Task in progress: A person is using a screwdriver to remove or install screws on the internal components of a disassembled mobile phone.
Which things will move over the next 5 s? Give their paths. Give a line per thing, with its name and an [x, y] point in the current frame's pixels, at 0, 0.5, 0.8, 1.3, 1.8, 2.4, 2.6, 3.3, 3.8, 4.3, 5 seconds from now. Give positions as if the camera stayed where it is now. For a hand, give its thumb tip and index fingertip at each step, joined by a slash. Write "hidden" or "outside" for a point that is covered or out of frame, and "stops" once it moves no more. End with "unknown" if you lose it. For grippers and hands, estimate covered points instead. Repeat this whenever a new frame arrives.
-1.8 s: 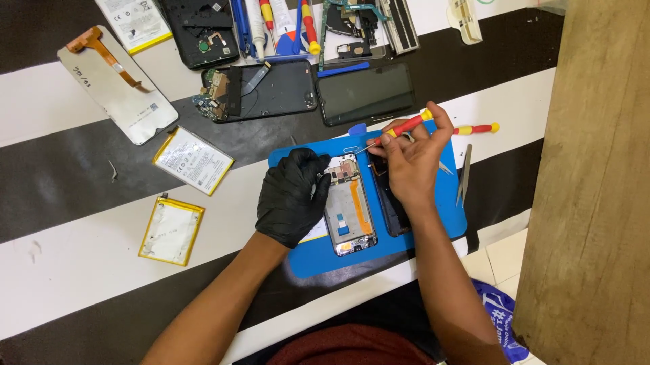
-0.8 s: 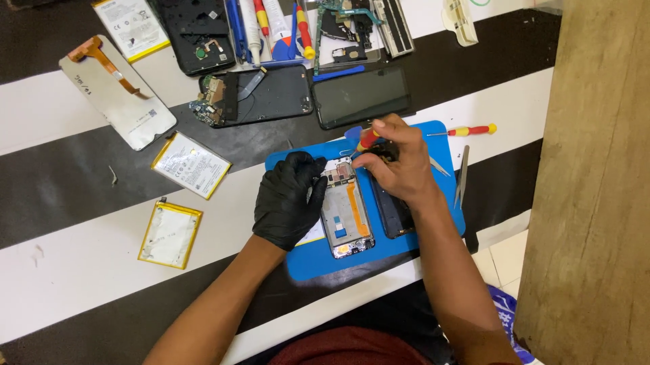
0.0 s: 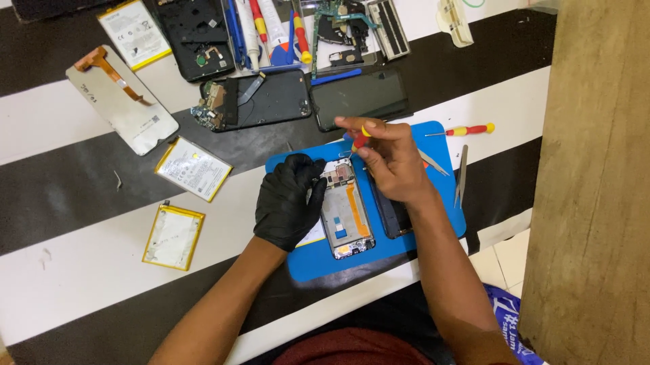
right hand: [356, 148]/[361, 125] [356, 144]/[367, 118] [364, 144]/[376, 112] [365, 145]/[373, 122] [361, 150]/[378, 125] [359, 154]/[374, 131] [358, 150]/[374, 130] [372, 142]/[378, 122] [359, 149]/[370, 130] [360, 144]/[369, 123] [362, 147]/[379, 125]

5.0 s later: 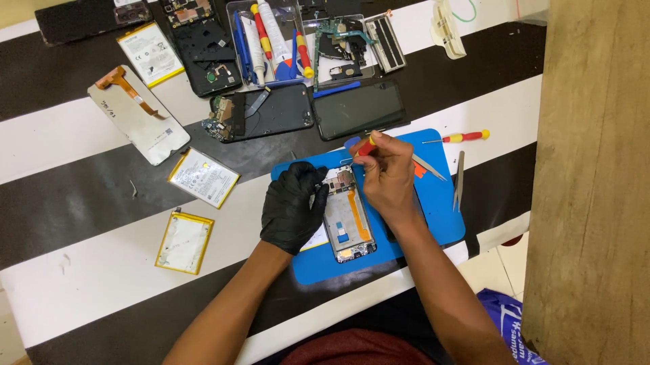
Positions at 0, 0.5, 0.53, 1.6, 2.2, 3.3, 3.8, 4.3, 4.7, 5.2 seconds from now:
red and yellow precision screwdriver: [365, 149] [429, 128] [431, 126] [439, 198] [438, 197] [335, 129] [333, 129] [332, 130] [332, 130] [342, 124]
left hand: [323, 186]/[325, 171] [324, 188]/[325, 172] [324, 188]/[325, 172] [323, 189]/[316, 178] [323, 189]/[317, 176] [320, 192]/[296, 172] [318, 187]/[296, 166] [315, 188]/[301, 170] [300, 197]/[314, 179] [308, 193]/[317, 164]
right hand: [361, 154]/[376, 133] [428, 128]/[464, 112] [428, 128]/[465, 112] [431, 200]/[475, 180] [432, 198]/[474, 180] [333, 135]/[345, 98] [332, 136]/[341, 99] [330, 138]/[339, 100] [329, 138]/[340, 100] [341, 129]/[355, 90]

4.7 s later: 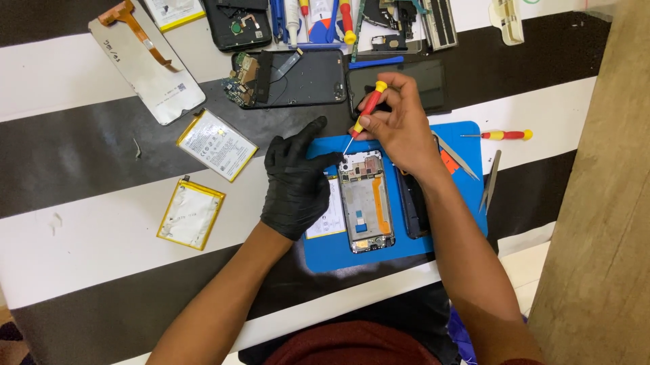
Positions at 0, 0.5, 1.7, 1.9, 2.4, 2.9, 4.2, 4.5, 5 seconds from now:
red and yellow precision screwdriver: [367, 109] [381, 105] [378, 128] [364, 142] [355, 148] [363, 139] [356, 148] stops
left hand: [319, 179]/[338, 162] [331, 176]/[346, 146] [304, 156]/[316, 148] [304, 158]/[316, 146] [307, 155]/[317, 146] stops
right hand: [362, 118]/[380, 76] [379, 109]/[403, 67] [372, 141]/[402, 102] [359, 149]/[375, 120] [356, 153]/[356, 141] [356, 150]/[374, 127] [345, 150]/[354, 135] [344, 158]/[363, 135] [349, 150]/[353, 135]

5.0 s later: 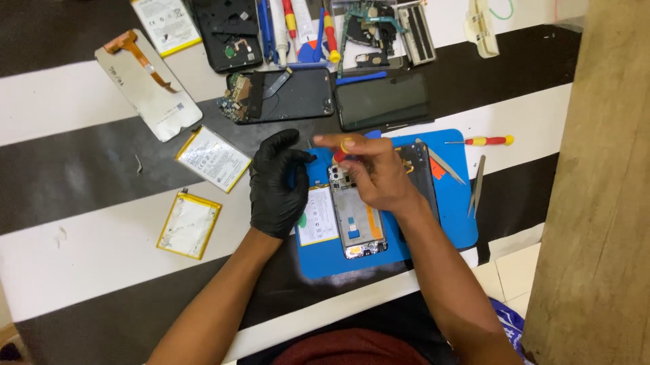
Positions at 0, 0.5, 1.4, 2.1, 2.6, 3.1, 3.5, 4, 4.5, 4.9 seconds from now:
right hand: [334, 158]/[337, 143] [333, 159]/[336, 144] [333, 160]/[344, 138] [334, 159]/[335, 148] [342, 157]/[355, 139] [340, 162]/[355, 144] [343, 160]/[357, 140] [335, 161]/[345, 145] [337, 162]/[351, 136] [331, 161]/[340, 144]

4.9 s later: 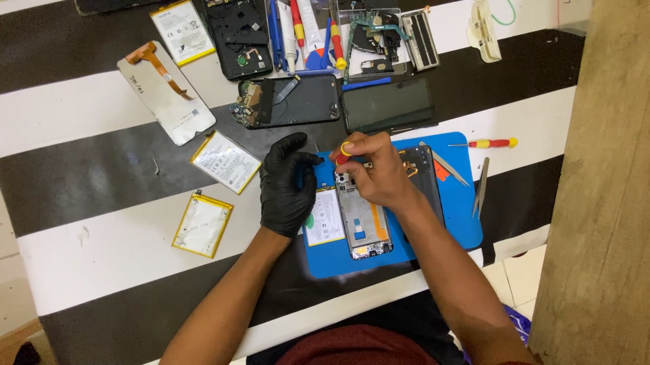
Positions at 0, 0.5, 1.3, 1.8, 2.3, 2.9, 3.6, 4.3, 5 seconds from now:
red and yellow precision screwdriver: [342, 157] [343, 158] [351, 148] [417, 153] [443, 173] [453, 199] [460, 189] [387, 132] [382, 134]
left hand: [309, 168]/[317, 159] [309, 167]/[318, 159] [308, 167]/[317, 160] [343, 185]/[341, 155] [348, 190]/[345, 160] [346, 188]/[346, 161] [345, 188]/[345, 160] [318, 174]/[326, 161] [322, 176]/[328, 161]
right hand: [339, 163]/[348, 146] [339, 163]/[348, 147] [345, 158]/[363, 131] [409, 158]/[452, 124] [434, 178]/[483, 147] [442, 202]/[490, 181] [450, 191]/[500, 170] [383, 138]/[413, 102] [376, 140]/[402, 105]

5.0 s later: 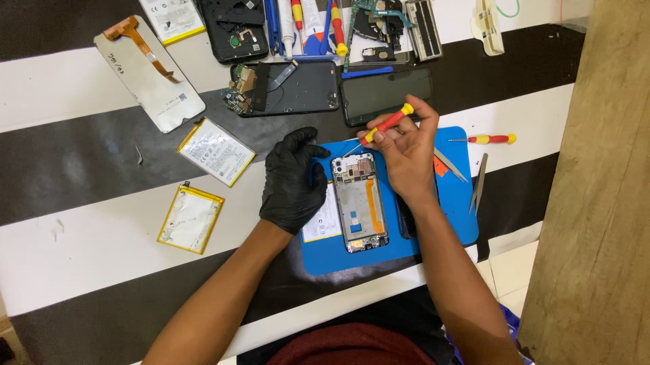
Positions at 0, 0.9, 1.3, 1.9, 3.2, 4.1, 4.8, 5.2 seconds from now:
red and yellow precision screwdriver: [383, 127] [383, 127] [382, 127] [384, 129] [387, 132] [405, 124] [400, 130] [393, 136]
left hand: [318, 169]/[325, 154] [317, 169]/[325, 154] [319, 169]/[327, 152] [319, 169]/[327, 153] [314, 171]/[334, 155] [324, 178]/[346, 157] stops
right hand: [376, 133]/[405, 97] [377, 133]/[406, 97] [377, 134]/[406, 98] [377, 135]/[407, 99] [376, 142]/[410, 107] [397, 131]/[435, 101] [391, 137]/[430, 105] [383, 145]/[420, 112]

